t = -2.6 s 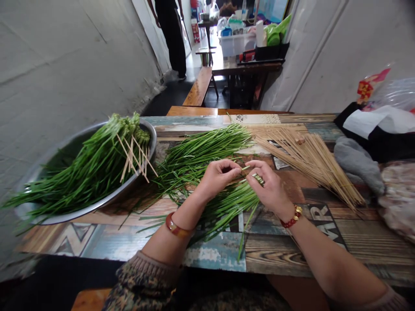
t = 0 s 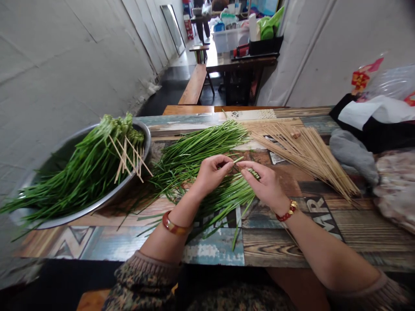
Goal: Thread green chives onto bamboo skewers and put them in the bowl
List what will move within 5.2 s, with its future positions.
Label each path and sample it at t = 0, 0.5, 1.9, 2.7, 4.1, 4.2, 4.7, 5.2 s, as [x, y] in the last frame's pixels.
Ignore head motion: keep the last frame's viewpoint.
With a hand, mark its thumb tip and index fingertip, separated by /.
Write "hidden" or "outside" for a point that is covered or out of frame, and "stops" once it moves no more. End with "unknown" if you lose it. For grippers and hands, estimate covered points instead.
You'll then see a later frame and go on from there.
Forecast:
green chive stalk: hidden hidden hidden hidden [200, 164] [203, 165] [212, 168] [215, 172]
left hand: [235, 165]/[235, 167] [236, 165]/[236, 169] [238, 171]/[242, 174] [214, 160]/[216, 161] [212, 158]/[215, 160] [213, 158]/[217, 159] [220, 165]/[223, 166] [232, 169]/[240, 161]
right hand: [244, 171]/[237, 166] [243, 172]/[237, 167] [245, 170]/[246, 169] [243, 169]/[242, 170] [243, 169]/[241, 170] [243, 169]/[241, 169] [243, 168]/[240, 160] [244, 169]/[239, 165]

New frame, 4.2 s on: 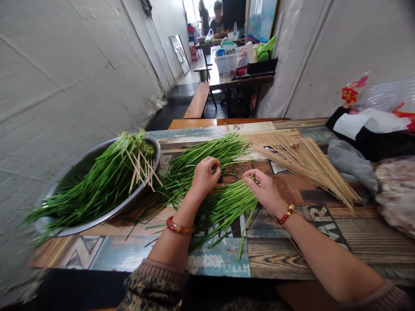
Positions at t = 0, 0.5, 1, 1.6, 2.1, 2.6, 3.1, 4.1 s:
green chive stalk: [208, 175] [217, 177] [220, 181] [223, 181] [224, 182] [224, 182] [224, 182] [226, 185]
left hand: [218, 168]/[221, 169] [224, 175]/[228, 176] [236, 178]/[243, 170] [238, 174]/[239, 176] [239, 175]/[239, 177] [239, 175]/[240, 178] [238, 175]/[240, 178] [240, 178]/[242, 181]
right hand: [246, 178]/[244, 178] [246, 177]/[243, 170] [247, 178]/[243, 174] [246, 179]/[242, 175] [245, 180]/[242, 177] [246, 180]/[241, 176] [246, 180]/[241, 176] [247, 180]/[245, 171]

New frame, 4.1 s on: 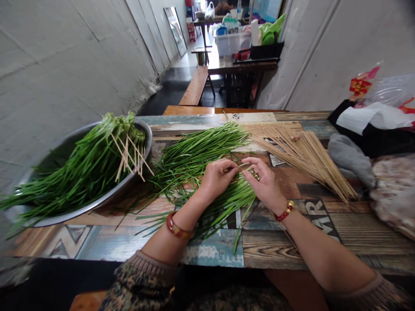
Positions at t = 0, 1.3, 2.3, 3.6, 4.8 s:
bamboo skewer with threaded chives: [237, 192] [237, 192] [238, 193] [233, 191] [228, 189]
left hand: [238, 169]/[239, 173] [235, 168]/[237, 171] [239, 170]/[239, 172] [205, 149]/[209, 146] [217, 151]/[218, 152]
right hand: [245, 172]/[243, 162] [244, 172]/[238, 169] [245, 172]/[243, 159] [243, 170]/[242, 171] [242, 166]/[237, 166]

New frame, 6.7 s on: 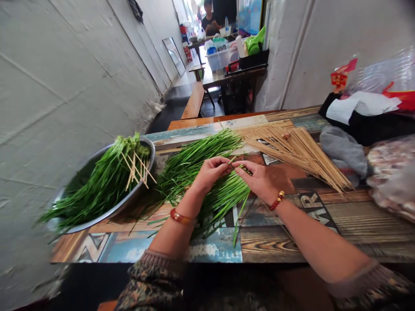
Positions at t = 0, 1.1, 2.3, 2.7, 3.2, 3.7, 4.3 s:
green chive stalk: [213, 174] [214, 178] [215, 180] [216, 183] [215, 183] hidden hidden
left hand: [232, 165]/[231, 165] [231, 169]/[232, 171] [230, 171]/[232, 175] [233, 173]/[234, 177] [230, 171]/[232, 177] [217, 156]/[220, 157] [224, 160]/[225, 158]

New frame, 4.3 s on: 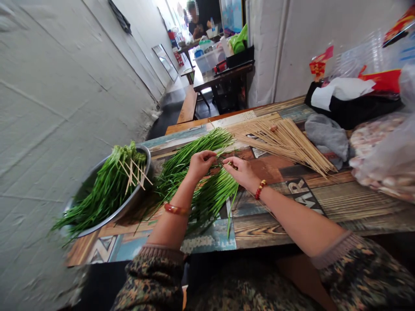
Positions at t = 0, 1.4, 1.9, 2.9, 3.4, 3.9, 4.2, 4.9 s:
green chive stalk: [200, 164] [208, 175] [207, 175] [209, 178] [210, 181] hidden hidden hidden
left hand: [215, 158]/[216, 156] [217, 167]/[221, 168] [216, 168]/[220, 169] [220, 169]/[223, 170] [220, 170]/[225, 173] [218, 169]/[221, 172] [219, 170]/[222, 170] [217, 157]/[218, 159]
right hand: [225, 165]/[223, 164] [224, 169]/[224, 167] [224, 170]/[224, 167] [226, 169]/[226, 160] [226, 166]/[225, 165] [232, 156]/[224, 163] [224, 166]/[225, 169] [225, 165]/[225, 169]

